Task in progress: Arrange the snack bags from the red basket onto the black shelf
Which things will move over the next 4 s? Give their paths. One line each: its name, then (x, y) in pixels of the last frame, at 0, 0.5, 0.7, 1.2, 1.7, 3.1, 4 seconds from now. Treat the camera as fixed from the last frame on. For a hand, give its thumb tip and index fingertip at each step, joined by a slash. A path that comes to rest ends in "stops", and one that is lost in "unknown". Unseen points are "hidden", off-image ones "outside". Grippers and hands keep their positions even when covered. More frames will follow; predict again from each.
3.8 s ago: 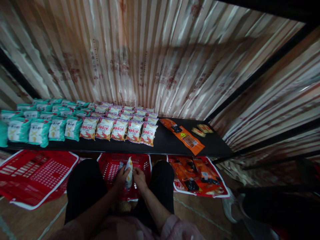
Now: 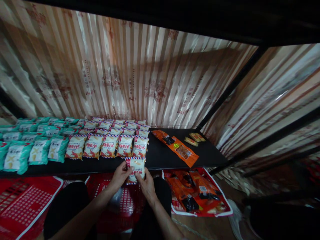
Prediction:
white snack bag with striped edges: (136, 169) (141, 155) (142, 154) (143, 151) (144, 149) (141, 148) (141, 149)
left hand: (134, 167)/(133, 163) (135, 163)/(134, 156) (136, 163)/(134, 154) (139, 159)/(136, 150) (140, 157)/(138, 149) (133, 169)/(135, 158) (133, 172)/(137, 162)
right hand: (137, 173)/(137, 167) (142, 158)/(144, 154) (142, 157)/(144, 152) (143, 153)/(143, 152) (145, 151)/(145, 149) (140, 151)/(146, 146) (142, 158)/(147, 152)

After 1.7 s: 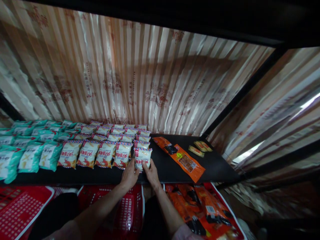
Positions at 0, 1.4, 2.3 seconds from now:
left hand: (138, 168)/(136, 158) (130, 182)/(133, 169) (129, 186)/(135, 174)
right hand: (143, 161)/(144, 158) (139, 162)/(145, 155) (141, 170)/(146, 162)

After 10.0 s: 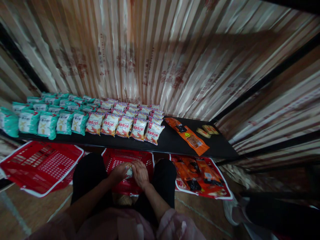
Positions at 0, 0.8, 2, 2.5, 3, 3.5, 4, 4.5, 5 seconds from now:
white snack bag with striped edges: (129, 173) (129, 173) (134, 164) (135, 165) (132, 167) (130, 167) (126, 170) stops
left hand: (127, 172)/(131, 169) (134, 163)/(133, 164) (133, 163)/(134, 164) (132, 167)/(133, 165) unknown
right hand: (133, 165)/(131, 163) (135, 165)/(134, 169) (142, 161)/(138, 165) (143, 163)/(137, 166) (141, 164)/(142, 161) (136, 166)/(139, 158) (131, 170)/(136, 160) (129, 174)/(129, 170) (131, 172)/(131, 168)

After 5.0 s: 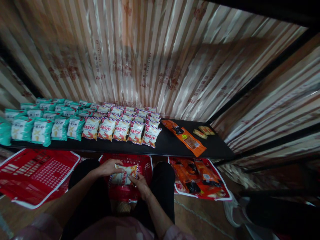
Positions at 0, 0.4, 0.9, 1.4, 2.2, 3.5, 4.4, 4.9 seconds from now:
white snack bag with striped edges: (125, 175) (128, 170) (131, 164) (130, 157) (136, 139) (136, 137) stops
left hand: (123, 170)/(124, 167) (124, 163)/(125, 163) (126, 162)/(127, 161) unknown
right hand: (129, 177)/(129, 173) (133, 172)/(131, 170) (135, 167)/(132, 166) (135, 163)/(135, 162) (139, 149)/(143, 141) (137, 142)/(140, 138) (139, 141)/(140, 137) (139, 140)/(140, 138)

